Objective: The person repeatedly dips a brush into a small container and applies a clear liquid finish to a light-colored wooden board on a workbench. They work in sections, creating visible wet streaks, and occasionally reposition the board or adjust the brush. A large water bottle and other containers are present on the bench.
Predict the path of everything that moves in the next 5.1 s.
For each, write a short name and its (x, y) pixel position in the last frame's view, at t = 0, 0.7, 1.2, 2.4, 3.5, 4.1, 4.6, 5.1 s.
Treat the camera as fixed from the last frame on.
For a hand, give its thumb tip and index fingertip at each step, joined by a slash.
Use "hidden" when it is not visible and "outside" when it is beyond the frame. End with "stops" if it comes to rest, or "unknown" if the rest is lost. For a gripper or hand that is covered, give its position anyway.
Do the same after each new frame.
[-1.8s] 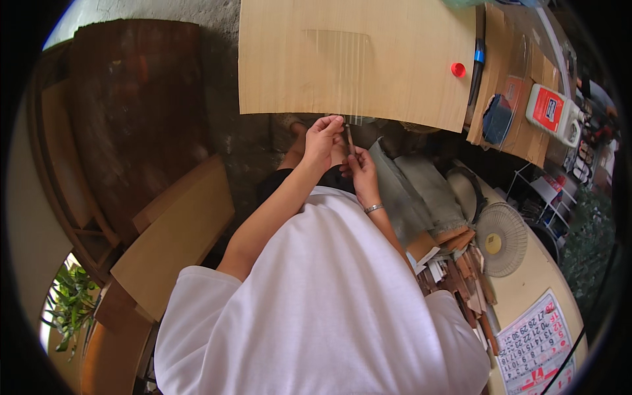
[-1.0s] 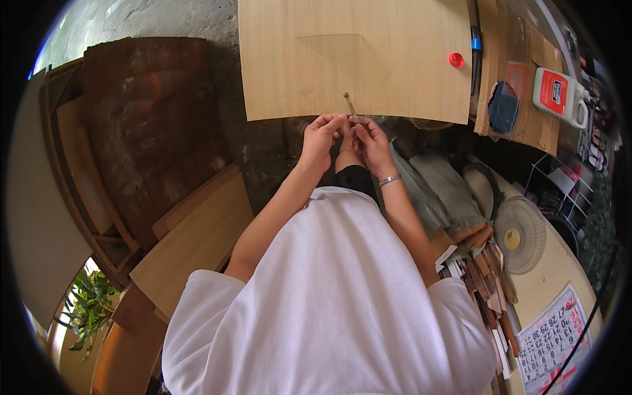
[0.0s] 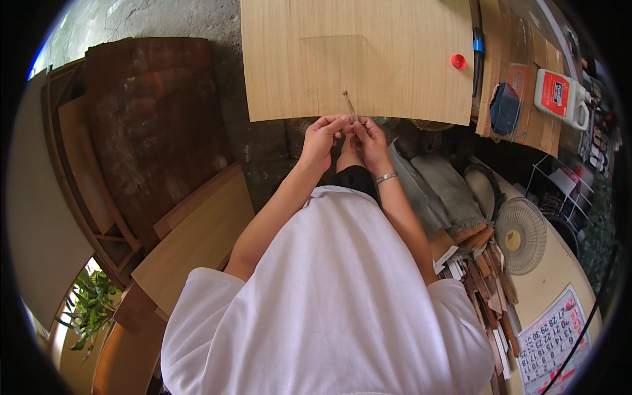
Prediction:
pen-shaped glass cutter with brass tip: (352, 109) (384, 168) (414, 163) (430, 97) (374, 107) (360, 81) (352, 96) (359, 79)
rectangular clear glass piece: (358, 77) (353, 75) (353, 75) (353, 74) (351, 72) (352, 82) (354, 75) (356, 94)
triangular clear glass piece: (328, 69) (323, 70) (320, 77) (302, 21) stops
left hand: (345, 117)/(343, 119) (330, 126)/(328, 127) (308, 129)/(301, 130) (350, 116)/(347, 116) (351, 111)/(349, 112) (352, 118)/(350, 118) (353, 111)/(351, 111) (355, 131)/(353, 128)
right hand: (356, 124)/(351, 120) (384, 173)/(381, 174) (403, 156)/(407, 156) (409, 93)/(408, 87) (364, 110)/(364, 107) (347, 92)/(347, 90) (352, 106)/(350, 102) (346, 88)/(345, 87)

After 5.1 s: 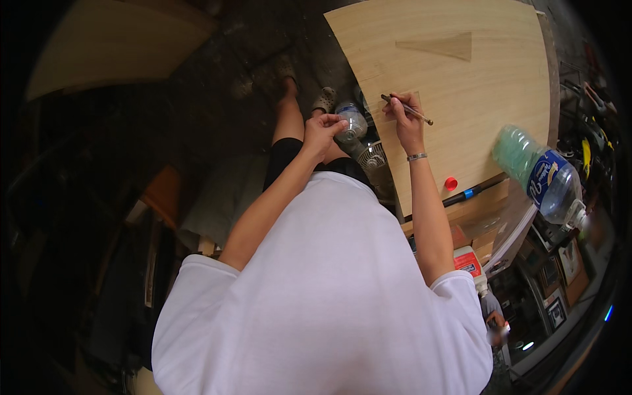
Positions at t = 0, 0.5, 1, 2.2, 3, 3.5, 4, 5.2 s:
pen-shaped glass cutter with brass tip: (408, 109) (396, 112) (407, 120) (412, 131) (445, 172) (522, 196) (550, 203) (550, 204)
rectangular clear glass piece: (383, 109) (390, 107) (380, 115) (384, 113) (441, 140) (550, 183) (554, 185) (557, 186)
left hand: (348, 122)/(347, 119) (368, 116)/(364, 113) (355, 123)/(353, 119) (370, 118)/(367, 116) (443, 132)/(440, 126) (549, 174)/(545, 170) (558, 173)/(554, 168) (560, 173)/(556, 169)
right hand: (394, 99)/(392, 98) (383, 109)/(388, 107) (390, 113)/(389, 113) (395, 122)/(399, 122) (438, 171)/(431, 166) (520, 197)/(514, 184) (546, 207)/(541, 195) (548, 207)/(540, 197)

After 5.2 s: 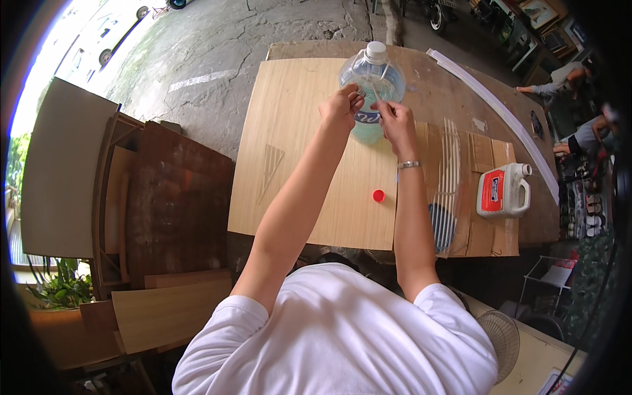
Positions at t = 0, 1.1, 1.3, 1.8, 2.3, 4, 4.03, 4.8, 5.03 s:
pen-shaped glass cutter with brass tip: (378, 99) (383, 197) (348, 191) (291, 150) (295, 148) (296, 209) (295, 211) (285, 214) (282, 219)
triangular clear glass piece: (271, 166) (271, 166) (271, 166) (269, 170) (272, 167) (278, 215) (278, 215) (273, 207) (273, 207)
left hand: (353, 84)/(354, 86) (271, 208)/(271, 208) (258, 227)/(257, 228) (270, 204)/(270, 206) (277, 201)/(276, 205) (285, 243)/(286, 244) (286, 243)/(287, 244) (283, 236)/(285, 237) (283, 237)/(285, 237)
right hand: (379, 102)/(372, 113) (370, 199)/(370, 200) (338, 199)/(338, 201) (289, 152)/(290, 150) (292, 150)/(294, 148) (287, 215)/(286, 213) (286, 217)/(286, 214) (280, 224)/(280, 222) (278, 228)/(279, 225)

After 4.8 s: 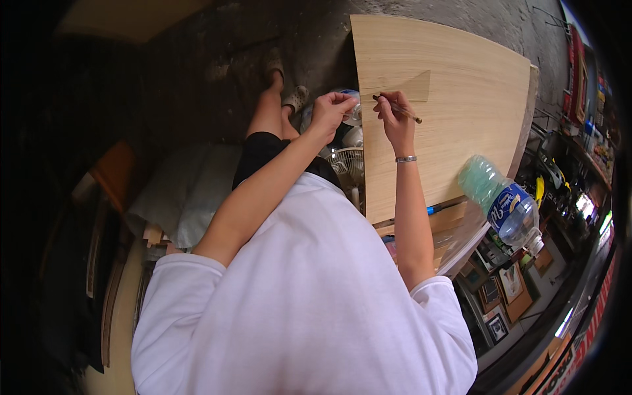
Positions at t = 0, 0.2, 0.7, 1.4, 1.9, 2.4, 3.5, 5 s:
pen-shaped glass cutter with brass tip: (398, 109) (388, 103) (380, 116) (441, 110) (436, 107) (387, 109) (429, 111) (395, 103)
triangular clear glass piece: (405, 89) (404, 89) (402, 92) (403, 90) (399, 90) (393, 95) (391, 98) (388, 93)
right hand: (380, 99)/(381, 97) (372, 95)/(376, 96) (371, 110)/(374, 111) (439, 93)/(437, 96) (431, 92)/(430, 93) (372, 103)/(376, 102) (427, 94)/(425, 95) (382, 95)/(386, 95)

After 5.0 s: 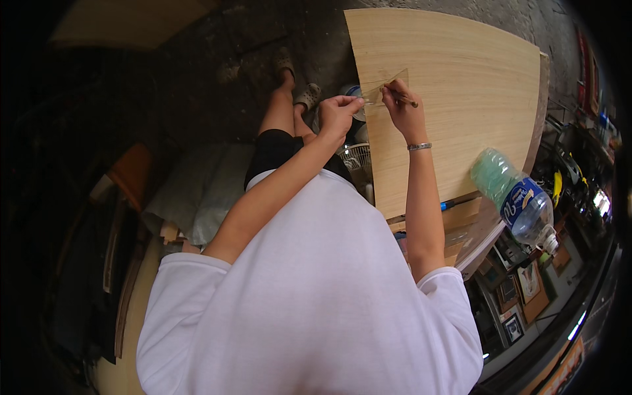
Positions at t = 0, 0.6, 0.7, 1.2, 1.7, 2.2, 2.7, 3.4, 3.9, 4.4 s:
pen-shaped glass cutter with brass tip: (399, 97) (394, 97) (388, 113) (400, 104) (400, 104) (397, 97) (393, 117) (433, 167) (499, 231) (508, 240)
triangular clear glass piece: (391, 87) (391, 86) (392, 91) (366, 104) (374, 99) (376, 97) (378, 94) (410, 140) hidden hidden
left hand: (363, 101)/(360, 101) (363, 100)/(360, 100) (364, 100)/(361, 100) (340, 115)/(339, 115) (357, 109)/(355, 109) (362, 108)/(359, 107) (362, 108)/(359, 108) (396, 135)/(393, 131) (396, 136)/(393, 133) (468, 163)/(463, 160)
right hand: (385, 89)/(389, 89) (381, 96)/(385, 91) (380, 109)/(382, 106) (385, 93)/(383, 91) (385, 93)/(386, 94) (381, 90)/(385, 89) (380, 113)/(382, 110) (428, 153)/(416, 154) (508, 218)/(502, 213) (520, 229)/(519, 221)

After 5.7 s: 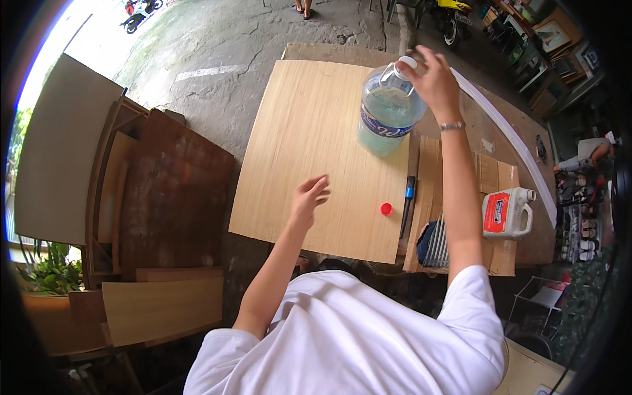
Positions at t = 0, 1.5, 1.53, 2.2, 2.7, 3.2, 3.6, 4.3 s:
left hand: (324, 180)/(326, 177) (250, 315)/(249, 311) (249, 316)/(248, 311) (279, 362)/(281, 360) (298, 347)/(302, 344) (284, 338)/(290, 334) (266, 340)/(271, 335) (259, 390)/(261, 385)

